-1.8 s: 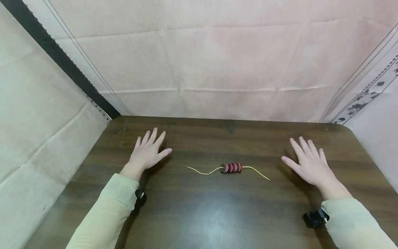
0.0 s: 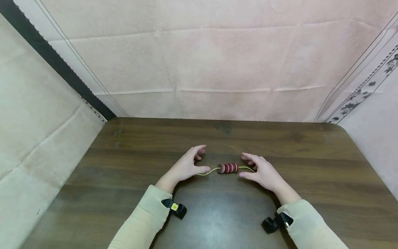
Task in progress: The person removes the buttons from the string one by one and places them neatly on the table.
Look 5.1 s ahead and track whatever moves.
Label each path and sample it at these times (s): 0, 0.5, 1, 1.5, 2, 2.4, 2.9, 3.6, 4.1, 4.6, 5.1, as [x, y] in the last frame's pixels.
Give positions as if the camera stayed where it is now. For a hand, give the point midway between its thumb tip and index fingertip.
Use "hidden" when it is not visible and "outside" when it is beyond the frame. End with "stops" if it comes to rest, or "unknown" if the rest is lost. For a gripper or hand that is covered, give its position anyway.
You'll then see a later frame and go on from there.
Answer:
stack of buttons on yellow string: [229, 168] [229, 168] [229, 168] [230, 168] [230, 167] [229, 166] [229, 165] [229, 164] [231, 163] [233, 162] [234, 162]
dark brown button: [220, 169] [220, 169] [220, 169] [220, 169] [220, 168] [221, 166] [221, 164] [221, 161] [220, 160] [216, 158] [211, 157]
left hand: [206, 157] [216, 163] [221, 166] [220, 168] [220, 168] [221, 165] [221, 163] [221, 162] [220, 161] [215, 159] [211, 158]
right hand: [239, 163] [233, 164] [230, 166] [227, 168] [224, 167] [222, 166] [221, 165] [220, 164] [223, 163] [225, 162] [226, 161]

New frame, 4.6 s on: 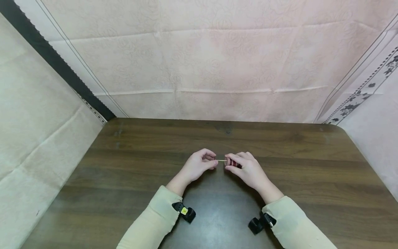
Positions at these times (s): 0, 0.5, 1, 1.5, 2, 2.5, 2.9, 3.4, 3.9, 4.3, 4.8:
dark brown button: [216, 159] [212, 158] [206, 157] [200, 157] [195, 156] [190, 156] [183, 154] [175, 153] [169, 153] [164, 153] [160, 153]
left hand: [215, 159] [211, 158] [206, 158] [200, 158] [195, 156] [189, 156] [182, 154] [174, 153] [169, 154] [164, 154] [158, 153]

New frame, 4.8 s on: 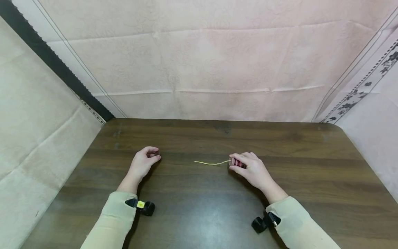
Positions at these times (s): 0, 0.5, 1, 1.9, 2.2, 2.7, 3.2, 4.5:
light pink button: [232, 161] [232, 161] [231, 162] [231, 162] [230, 162] [229, 162] [227, 163] [215, 159]
left hand: [157, 153] [154, 155] [152, 155] [170, 150] [189, 153] [210, 159] [221, 162] [215, 160]

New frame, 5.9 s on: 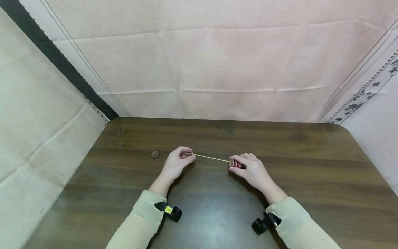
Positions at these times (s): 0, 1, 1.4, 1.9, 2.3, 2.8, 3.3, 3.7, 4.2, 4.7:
light pink button: [192, 153] [169, 150] [164, 152] [163, 154] stops
left hand: [192, 154] [168, 150] [165, 152] [165, 153] [165, 155] [164, 155] [165, 153] [182, 152] [207, 157] [218, 161]

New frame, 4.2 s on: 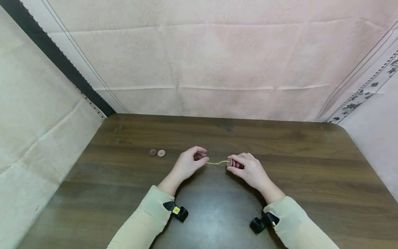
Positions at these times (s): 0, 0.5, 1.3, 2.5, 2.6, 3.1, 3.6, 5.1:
stack of buttons on yellow string: [236, 164] [235, 164] [235, 164] [235, 163] [236, 163] [238, 163] [240, 163] [244, 162]
light pink button: [229, 163] [228, 163] [229, 162] [225, 158] [224, 158] [215, 157] [205, 155] [189, 151]
left hand: [205, 155] [216, 159] [226, 162] [224, 158] [223, 158] [214, 158] [204, 155] [187, 151]

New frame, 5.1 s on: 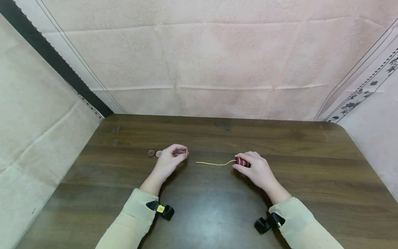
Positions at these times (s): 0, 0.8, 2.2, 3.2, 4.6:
light pink button: [187, 151] [177, 152] [167, 155] hidden [168, 155]
left hand: [185, 152] [176, 153] [167, 156] [184, 152] [225, 159]

